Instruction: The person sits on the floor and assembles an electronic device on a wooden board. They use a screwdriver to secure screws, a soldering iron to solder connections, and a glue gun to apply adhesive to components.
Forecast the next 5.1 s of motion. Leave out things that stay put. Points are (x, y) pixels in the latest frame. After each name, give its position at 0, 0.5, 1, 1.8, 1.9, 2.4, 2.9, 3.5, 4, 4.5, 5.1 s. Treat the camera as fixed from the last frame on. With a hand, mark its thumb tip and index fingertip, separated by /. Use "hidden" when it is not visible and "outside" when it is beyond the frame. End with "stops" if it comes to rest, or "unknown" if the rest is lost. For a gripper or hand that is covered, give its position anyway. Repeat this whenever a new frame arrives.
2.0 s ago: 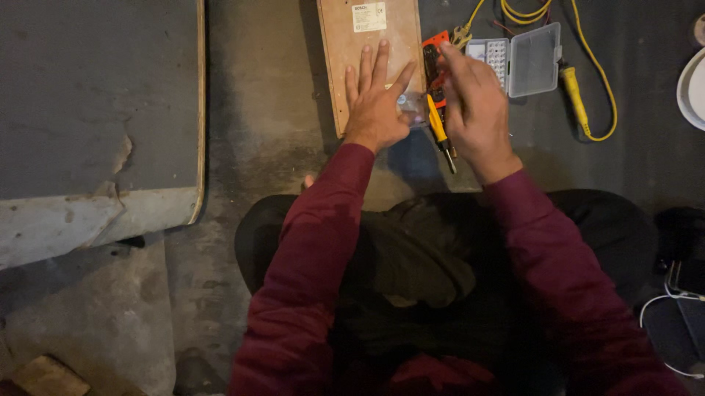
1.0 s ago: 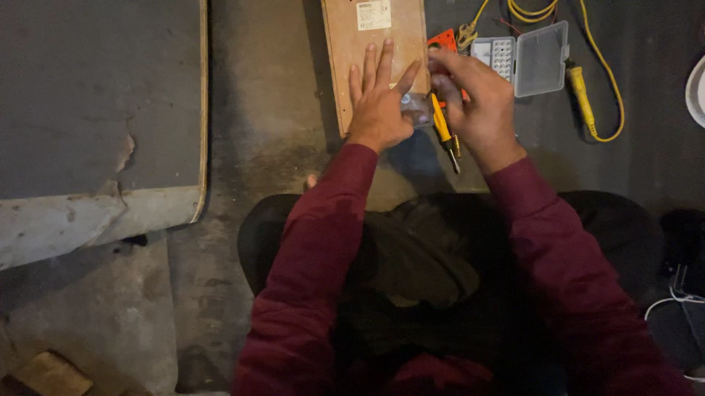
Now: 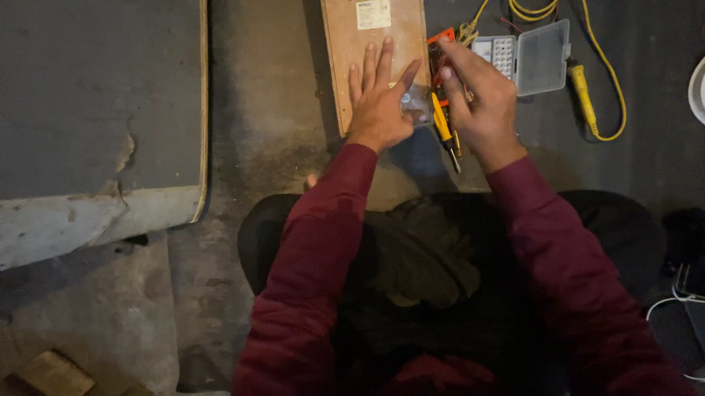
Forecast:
right hand: (450, 71)/(446, 46) (442, 69)/(447, 41) (425, 82)/(439, 62) (442, 68)/(447, 46) (457, 70)/(452, 41) (440, 74)/(441, 45) (431, 73)/(437, 63) (453, 68)/(443, 42) (431, 76)/(430, 44) (432, 67)/(441, 56) (445, 64)/(450, 54)

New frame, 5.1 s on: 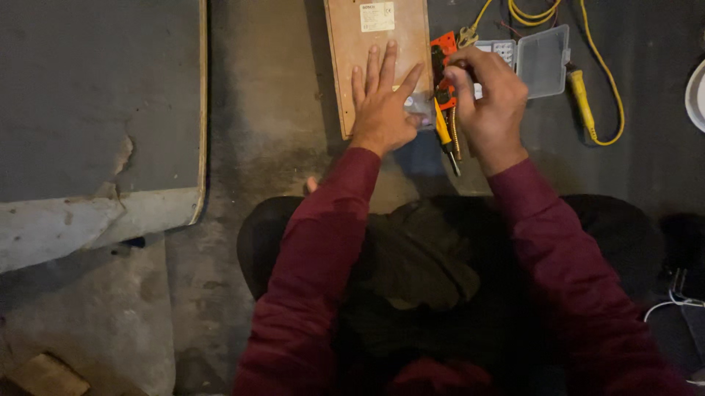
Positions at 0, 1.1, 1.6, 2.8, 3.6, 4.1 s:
right hand: (450, 66)/(455, 56) (444, 83)/(437, 56) (436, 77)/(442, 46) (450, 68)/(458, 41) (447, 82)/(447, 54) (449, 73)/(461, 35)

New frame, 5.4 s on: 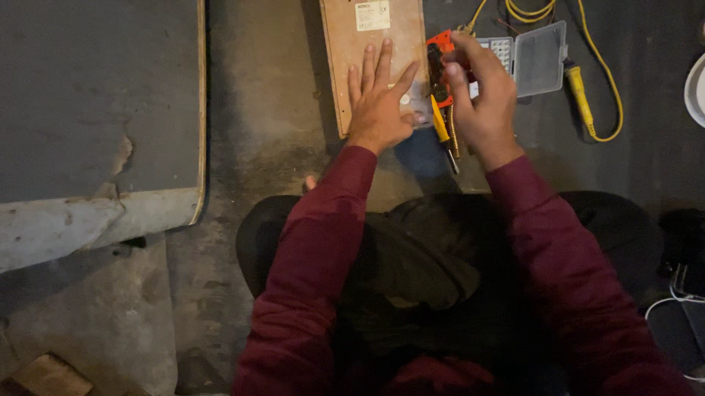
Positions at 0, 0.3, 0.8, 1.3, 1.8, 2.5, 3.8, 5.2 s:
orange-handled screwdriver: (447, 70) (447, 71) (438, 78) (437, 76) (395, 52) (430, 18) (430, 18) (448, 26)
left hand: (419, 122)/(418, 61) (420, 123)/(418, 63) (417, 123)/(418, 62) (417, 123)/(420, 62) (418, 123)/(417, 66) (423, 123)/(419, 61) (399, 100)/(392, 93) (416, 107)/(421, 99)
right hand: (450, 64)/(453, 35) (454, 62)/(456, 45) (433, 79)/(436, 55) (440, 77)/(436, 54) (436, 90)/(429, 73) (427, 104)/(427, 97) (425, 99)/(429, 95) (436, 63)/(436, 47)

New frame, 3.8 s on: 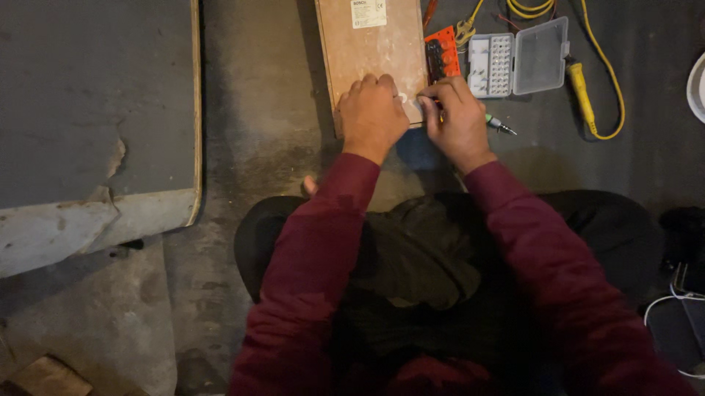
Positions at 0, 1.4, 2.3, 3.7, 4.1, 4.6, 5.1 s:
orange-handled screwdriver: (428, 14) (447, 24) (465, 109) (458, 76) (450, 85) (448, 87) (440, 89)
left hand: (398, 99)/(391, 92) (415, 106)/(420, 98) (434, 128)/(432, 116) (427, 133)/(429, 68) (425, 119)/(415, 58) stops
right hand: (424, 99)/(427, 94) (436, 61)/(435, 45) (451, 107)/(448, 90) (469, 63)/(472, 60) (447, 84)/(452, 71) (448, 84)/(452, 70) (442, 86)/(435, 48)

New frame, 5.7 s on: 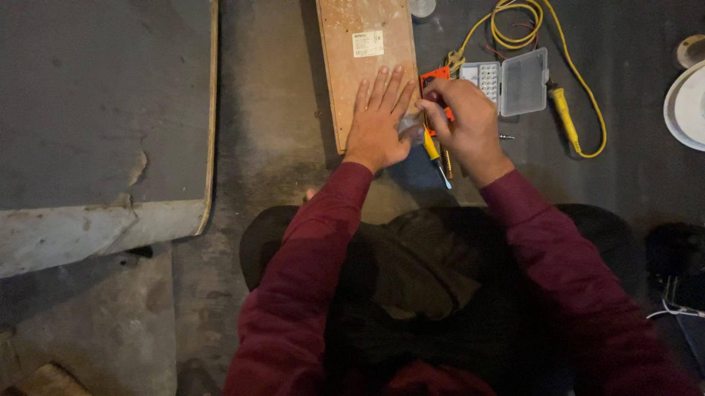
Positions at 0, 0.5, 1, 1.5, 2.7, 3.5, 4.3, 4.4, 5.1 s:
right hand: (421, 105)/(429, 93) (429, 99)/(422, 83) (429, 99)/(443, 95) (426, 111)/(434, 94) (429, 89)/(452, 89) (436, 117)/(442, 97) (426, 117)/(439, 112) (427, 108)/(446, 106) (430, 119)/(447, 107)

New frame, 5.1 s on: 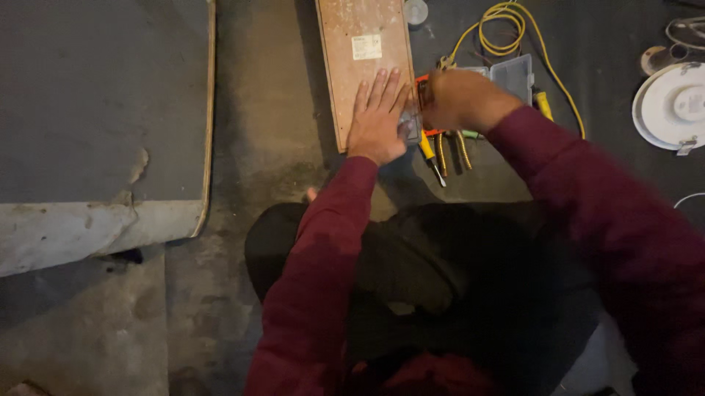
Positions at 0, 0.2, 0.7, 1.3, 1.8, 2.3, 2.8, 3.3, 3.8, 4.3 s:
right hand: (426, 118)/(441, 107) (433, 108)/(429, 102) (426, 114)/(425, 103) (424, 105)/(440, 102) (420, 111)/(430, 107) (420, 117)/(421, 106) (417, 104)/(441, 103) (418, 110)/(423, 99) (429, 109)/(427, 103) (419, 102)/(443, 98)

